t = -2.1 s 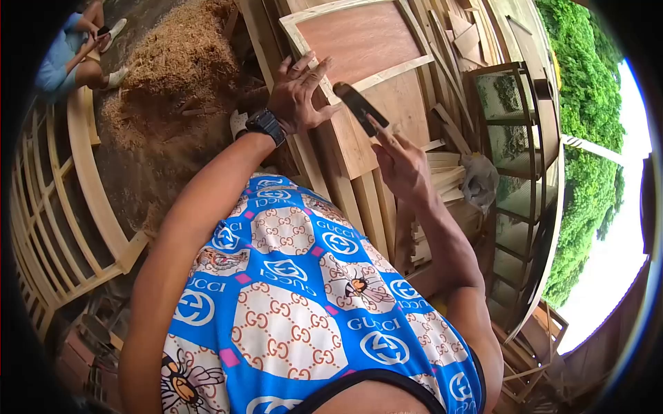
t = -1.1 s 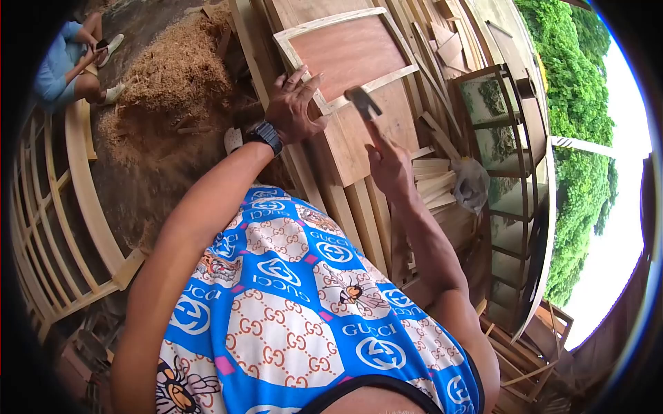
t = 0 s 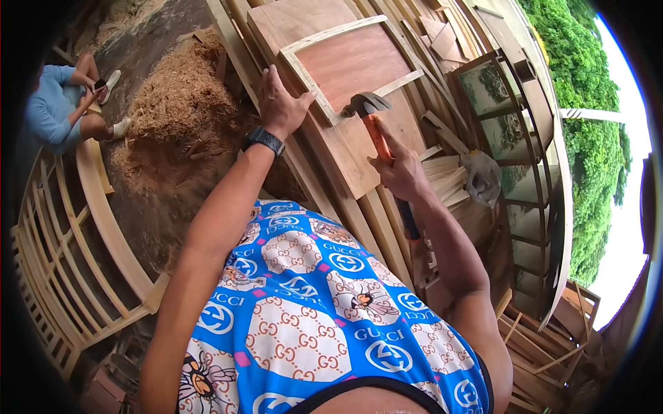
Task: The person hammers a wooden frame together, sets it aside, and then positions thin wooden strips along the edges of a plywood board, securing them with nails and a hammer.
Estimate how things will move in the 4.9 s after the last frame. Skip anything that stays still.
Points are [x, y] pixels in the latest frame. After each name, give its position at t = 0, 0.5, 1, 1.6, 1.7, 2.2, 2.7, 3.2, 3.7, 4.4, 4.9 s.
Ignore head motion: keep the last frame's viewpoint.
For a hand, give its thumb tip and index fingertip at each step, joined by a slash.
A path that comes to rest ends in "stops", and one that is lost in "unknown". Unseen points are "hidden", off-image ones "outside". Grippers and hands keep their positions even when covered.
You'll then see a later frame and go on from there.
claw hammer with orange and black handle: [384, 155] [379, 124] [376, 114] [388, 140] [380, 155] [385, 159] [380, 162] [392, 155] [391, 131] [384, 105] [376, 135]
wooden frame with plywood backing: [352, 65] [351, 67] [348, 72] [350, 73] [349, 73] [350, 74] [356, 74] [363, 73] stops
left hand: [311, 89]/[271, 63] [315, 98]/[272, 63] [315, 103]/[271, 72] [319, 103]/[275, 73] [319, 101]/[275, 72] [318, 100]/[274, 70] [317, 89]/[277, 66] [322, 85]/[277, 63] [318, 82]/[280, 67] [311, 80]/[275, 66] [311, 79]/[276, 63]
right hand: [377, 161]/[379, 120] [380, 135]/[363, 90] [380, 120]/[360, 74] [386, 148]/[374, 104] [383, 162]/[367, 121] [378, 161]/[372, 125] [371, 179]/[357, 131] [386, 166]/[376, 118] [385, 138]/[375, 97] [378, 115]/[358, 71] [373, 142]/[358, 98]

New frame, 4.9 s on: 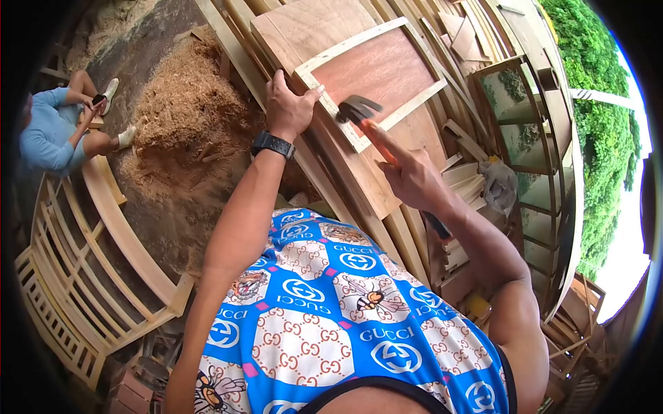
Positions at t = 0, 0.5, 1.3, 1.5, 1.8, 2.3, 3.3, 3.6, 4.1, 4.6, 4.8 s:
claw hammer with orange and black handle: [392, 158] [396, 139] [380, 101] [375, 108] [393, 139] [422, 204] [440, 207] [435, 210] [441, 209] [427, 220] [426, 219]
wooden frame with plywood backing: [373, 80] [373, 80] [372, 81] [372, 81] [367, 83] [402, 96] [391, 93] stops
left hand: [319, 88]/[279, 71] [334, 110]/[290, 69] [333, 108]/[295, 70] [330, 108]/[293, 71] [339, 126]/[298, 95] [347, 149]/[363, 124] [383, 163]/[389, 148] [384, 168]/[389, 152] [384, 166]/[389, 150] [382, 164]/[387, 150] [377, 156]/[401, 130]
right hand: [388, 163]/[372, 120] [385, 142]/[378, 101] [369, 106]/[354, 61] [365, 114]/[351, 76] [382, 141]/[386, 101] [414, 203]/[430, 172] [435, 203]/[447, 178] [430, 206]/[439, 182] [430, 208]/[442, 184] [422, 221]/[432, 187] [421, 223]/[429, 185]

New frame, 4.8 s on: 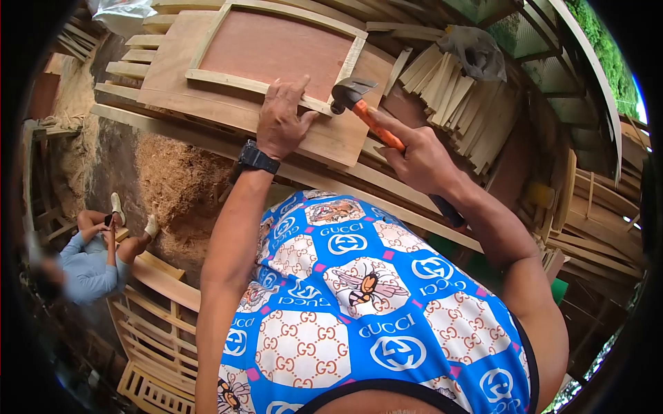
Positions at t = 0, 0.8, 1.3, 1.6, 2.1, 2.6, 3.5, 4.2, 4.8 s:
claw hammer with orange and black handle: [395, 144] [371, 122] [390, 128] [394, 133] [383, 131] [316, 91] [350, 101] [352, 102] [254, 51]
left hand: [315, 113]/[312, 75] [308, 104]/[295, 63] [311, 107]/[302, 65] [311, 107]/[301, 67] [271, 102]/[248, 74] [265, 105]/[262, 88] [268, 104]/[268, 85] [272, 105]/[271, 86] [277, 106]/[274, 86]
right hand: [393, 152]/[372, 107] [374, 126]/[329, 87] [388, 136]/[354, 102] [394, 142]/[361, 103] [381, 139]/[350, 100] [310, 96]/[262, 63] [348, 108]/[312, 83] [349, 115]/[316, 83] [254, 56]/[208, 36]

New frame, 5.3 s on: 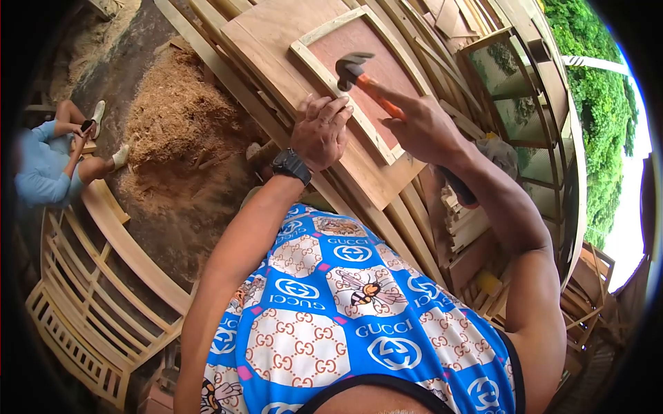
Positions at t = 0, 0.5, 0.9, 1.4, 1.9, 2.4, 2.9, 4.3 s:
claw hammer with orange and black handle: [400, 116] [403, 114] [388, 81] [384, 55] [376, 89] [409, 107] [398, 107] [387, 111]
wooden frame with plywood backing: [360, 83] [365, 83] [364, 84] [374, 92] [374, 90] [374, 87] [376, 102] [379, 106]
left hand: [341, 126]/[351, 110] [343, 127]/[352, 109] [343, 122]/[336, 81] [351, 131]/[344, 91] [352, 132]/[345, 92] [326, 98]/[333, 73] [341, 132]/[340, 106] [335, 133]/[339, 106]
right hand: [389, 114]/[372, 77] [396, 119]/[380, 77] [371, 88]/[352, 43] [366, 53]/[326, 16] [366, 92]/[346, 53] [393, 112]/[396, 72] [380, 99]/[392, 63] [369, 119]/[373, 76]

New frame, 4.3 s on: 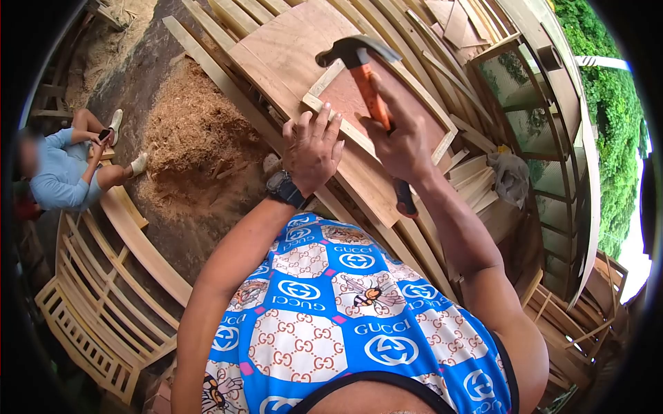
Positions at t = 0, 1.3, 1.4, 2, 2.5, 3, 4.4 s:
claw hammer with orange and black handle: [381, 119] [418, 93] [410, 94] [402, 95] [394, 117] [419, 93] [419, 238]
left hand: [337, 143]/[338, 117] [340, 132]/[330, 99] [340, 132]/[331, 100] [340, 134]/[331, 103] [343, 142]/[331, 112] [341, 161]/[334, 109] [311, 88]/[296, 80]
right hand: [364, 127]/[366, 85] [396, 77]/[409, 49] [390, 75]/[406, 52] [382, 97]/[388, 63] [378, 119]/[380, 84] [401, 85]/[408, 52] [403, 235]/[406, 225]

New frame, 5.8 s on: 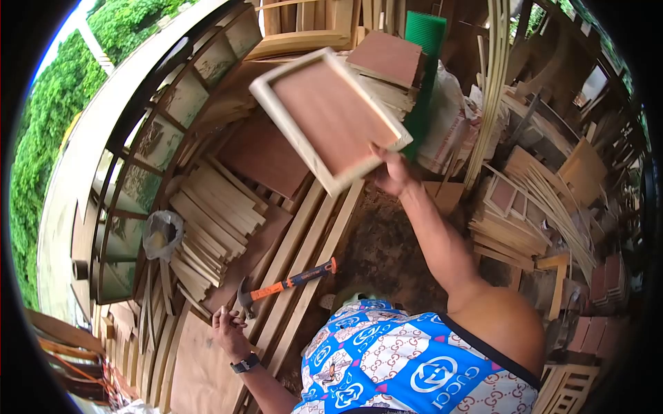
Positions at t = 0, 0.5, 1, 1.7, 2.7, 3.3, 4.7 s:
wooden frame with plywood backing: [329, 117] [384, 49] stops
thin reddish plywood sheet: [265, 153] [265, 153] [265, 153] [276, 152] [262, 156] [211, 368] [218, 370]
left hand: [221, 309]/[224, 307] [227, 311]/[230, 311] [229, 362]/[231, 359] [249, 388]/[251, 384] [247, 369]/[250, 365] [235, 388]/[231, 385] [283, 403]/[289, 401]
right hand: [377, 145]/[363, 139] [361, 55]/[346, 73] [272, 180]/[278, 177] [312, 155]/[332, 144] [320, 151]/[312, 148] [225, 270]/[228, 261] [213, 260]/[200, 250]

